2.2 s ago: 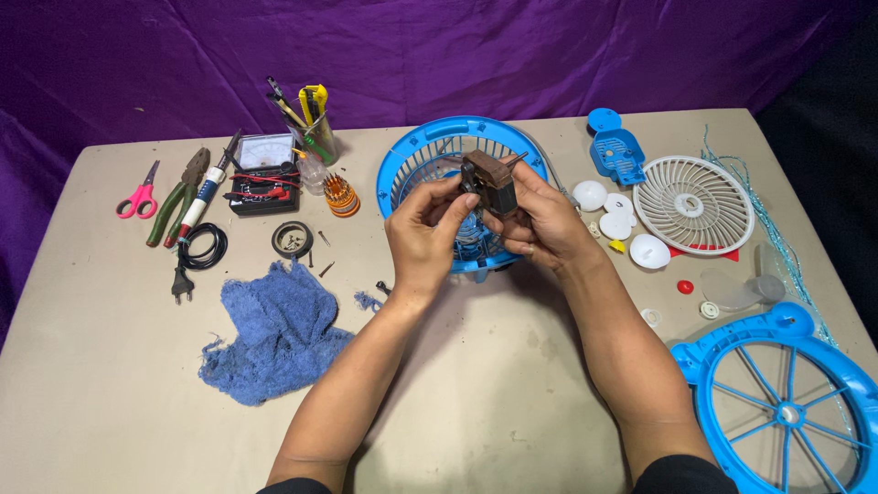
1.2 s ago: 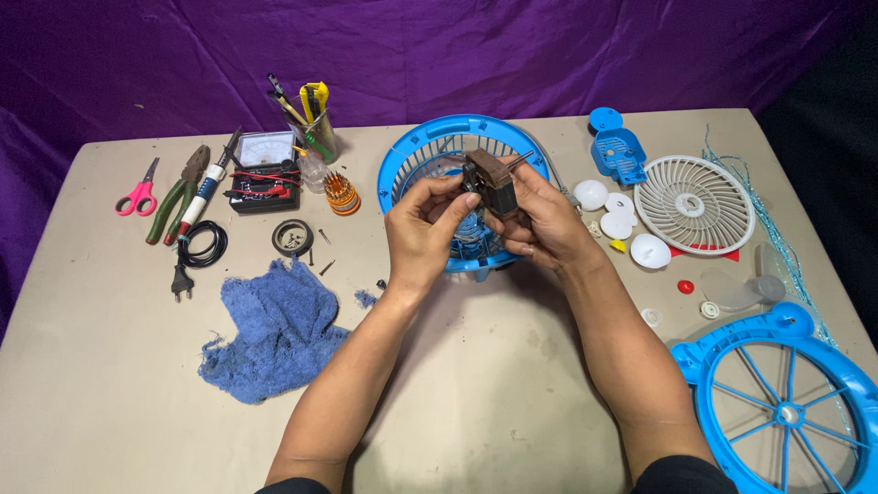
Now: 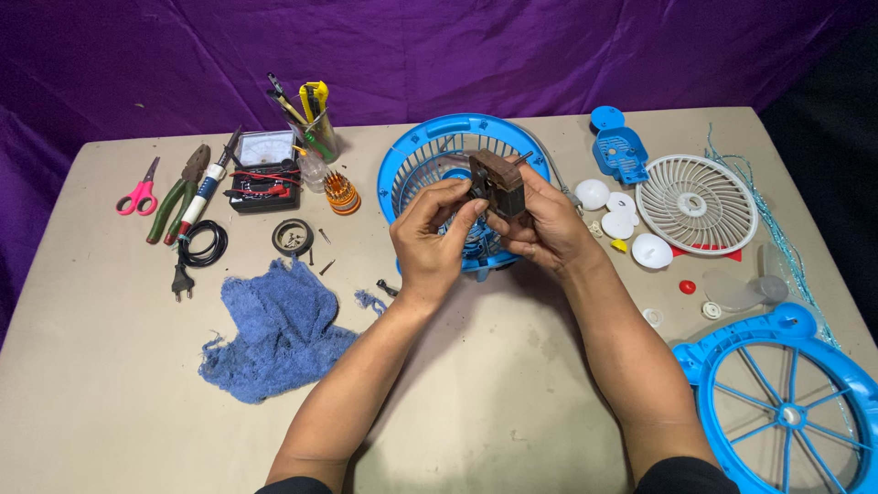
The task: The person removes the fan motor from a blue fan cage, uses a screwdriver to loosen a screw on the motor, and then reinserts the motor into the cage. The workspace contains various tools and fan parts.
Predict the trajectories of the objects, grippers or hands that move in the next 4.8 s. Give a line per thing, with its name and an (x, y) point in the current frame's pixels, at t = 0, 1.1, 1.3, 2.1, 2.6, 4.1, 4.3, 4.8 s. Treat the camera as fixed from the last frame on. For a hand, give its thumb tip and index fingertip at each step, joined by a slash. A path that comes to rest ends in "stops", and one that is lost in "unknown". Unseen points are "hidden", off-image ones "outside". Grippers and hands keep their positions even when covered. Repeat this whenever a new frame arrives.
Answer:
left hand: (477, 203)/(469, 189) (475, 201)/(463, 171) (469, 199)/(460, 167) (477, 205)/(468, 175) (471, 200)/(462, 176) (479, 205)/(470, 168) (478, 206)/(468, 171) (480, 208)/(469, 177)
right hand: (515, 178)/(490, 162) (514, 178)/(485, 178) (520, 179)/(488, 187) (516, 180)/(486, 168) (508, 181)/(489, 166) (518, 178)/(505, 166) (517, 178)/(504, 168) (515, 179)/(497, 171)

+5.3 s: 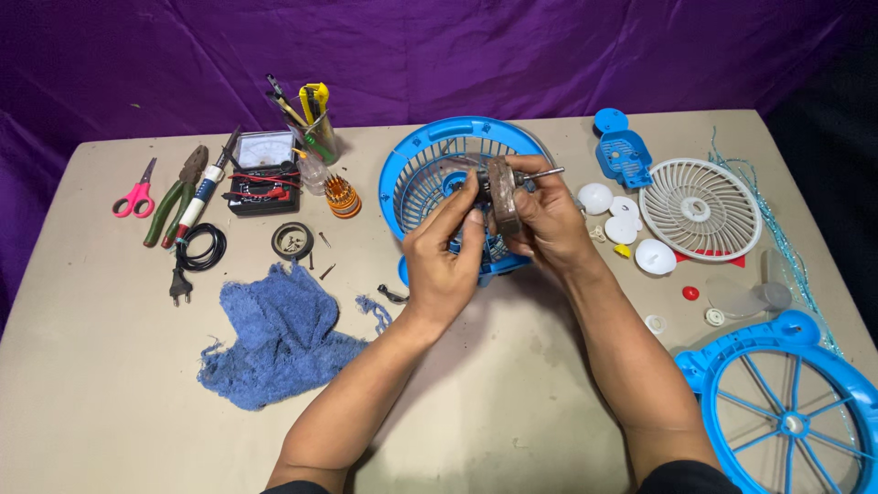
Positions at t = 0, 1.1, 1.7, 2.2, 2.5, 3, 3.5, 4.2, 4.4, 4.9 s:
rusty metal fan motor: (499, 192) (468, 212) (477, 207) (483, 218) (479, 214) (469, 208) (471, 215) (466, 209) (468, 208) (458, 205)
left hand: (476, 214)/(472, 175) (446, 191)/(460, 192) (454, 191)/(465, 194) (474, 201)/(481, 195) (476, 202)/(484, 193) (461, 196)/(469, 188) (463, 205)/(468, 194) (456, 202)/(454, 180) (458, 203)/(463, 186) (446, 197)/(452, 191)
right hand: (522, 193)/(506, 165) (488, 190)/(491, 209) (498, 180)/(502, 204) (496, 207)/(492, 184) (493, 205)/(490, 187) (496, 193)/(489, 174) (479, 201)/(475, 194) (488, 189)/(474, 197) (488, 191)/(477, 197) (499, 180)/(483, 170)

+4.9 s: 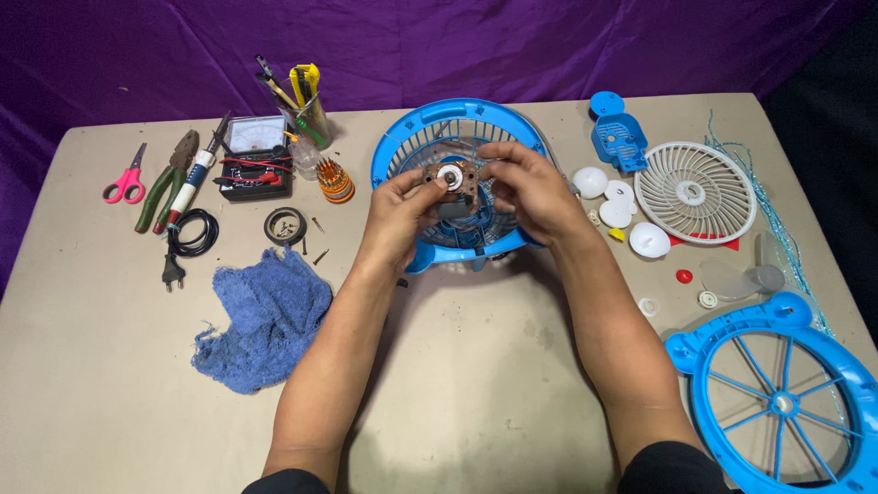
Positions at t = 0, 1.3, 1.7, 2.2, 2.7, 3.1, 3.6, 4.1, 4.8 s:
rusty metal fan motor: (454, 189) (313, 230) (331, 214) (449, 200) (472, 199) (469, 199) (467, 200) (462, 197) (457, 196)
dark metal bearing bracket: (402, 283) (334, 294) (298, 320) (445, 189) (465, 170) (453, 165) (460, 167) (458, 163) (455, 171)
left hand: (442, 182)/(449, 176) (288, 225)/(298, 220) (306, 211)/(322, 199) (427, 188)/(444, 176) (442, 190)/(458, 170) (441, 190)/(463, 169) (451, 180)/(461, 170) (443, 177)/(456, 168) (447, 184)/(449, 174)
right hand: (496, 164)/(480, 154) (379, 284)/(387, 277) (376, 291)/(375, 280) (486, 176)/(490, 164) (489, 162)/(488, 160) (484, 164)/(483, 161) (484, 173)/(485, 170) (490, 188)/(486, 169) (514, 165)/(499, 153)

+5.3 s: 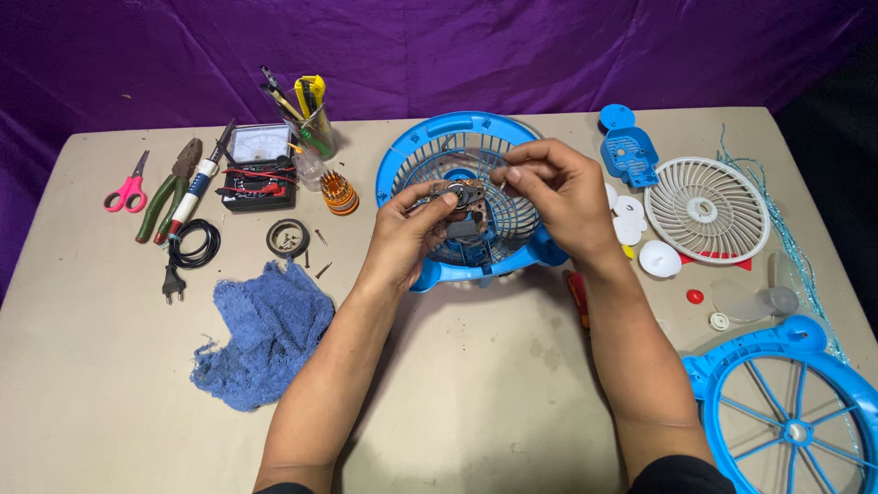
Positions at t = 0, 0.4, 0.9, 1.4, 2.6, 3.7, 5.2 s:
rusty metal fan motor: (461, 210) (465, 210) (462, 210) (462, 209) (452, 197) (451, 201) (420, 167)
dark metal bearing bracket: (460, 193) (463, 194) (462, 195) (462, 193) (449, 183) (451, 187) (433, 171)
American flag screwdriver: (582, 263) (582, 263) (582, 263) (582, 263) (582, 263) (587, 154) (553, 168)
long motor screw: (502, 184) (484, 187) (479, 194) (477, 190) hidden (474, 186) (442, 155)
left hand: (451, 197)/(451, 186) (452, 198)/(453, 188) (452, 199)/(449, 189) (454, 199)/(453, 185) (440, 187)/(441, 176) (447, 191)/(442, 177) (431, 182)/(407, 162)
right hand: (511, 170)/(503, 157) (492, 187)/(491, 175) (482, 197)/(487, 186) (482, 193)/(493, 192) (578, 197)/(592, 202) (628, 142)/(661, 112) (578, 180)/(618, 151)

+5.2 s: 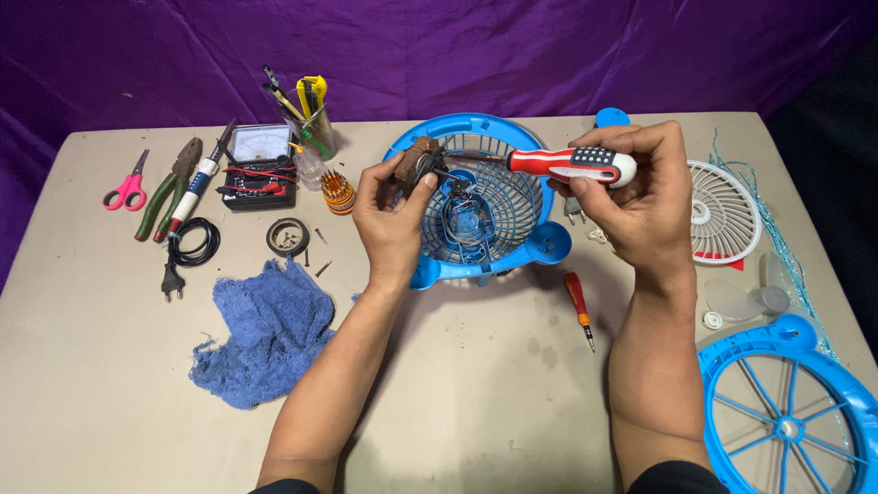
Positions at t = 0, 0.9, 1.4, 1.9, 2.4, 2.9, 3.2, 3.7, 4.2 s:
rusty metal fan motor: (418, 163) (411, 160) (413, 158) (410, 157) (404, 154) stops
dark metal bearing bracket: (431, 167) (423, 163) (426, 162) (422, 160) (417, 156) stops
American flag screwdriver: (549, 163) (540, 171) (546, 159) (540, 159) (536, 161) (532, 164) (522, 161) stops
long motor screw: (440, 152) (433, 148) (435, 147) (432, 146) (425, 141) (421, 141) stops
left hand: (430, 179)/(406, 159) (423, 177)/(399, 158) (423, 176)/(401, 155) (421, 175)/(396, 154) (416, 172)/(391, 151) stops
right hand: (573, 176)/(611, 147) (573, 198)/(589, 182) (567, 176)/(598, 150) (562, 164)/(584, 152) (563, 155)/(574, 150) (562, 151)/(567, 155) (544, 168)/(562, 159) (550, 153)/(562, 158) (545, 168)/(561, 155)

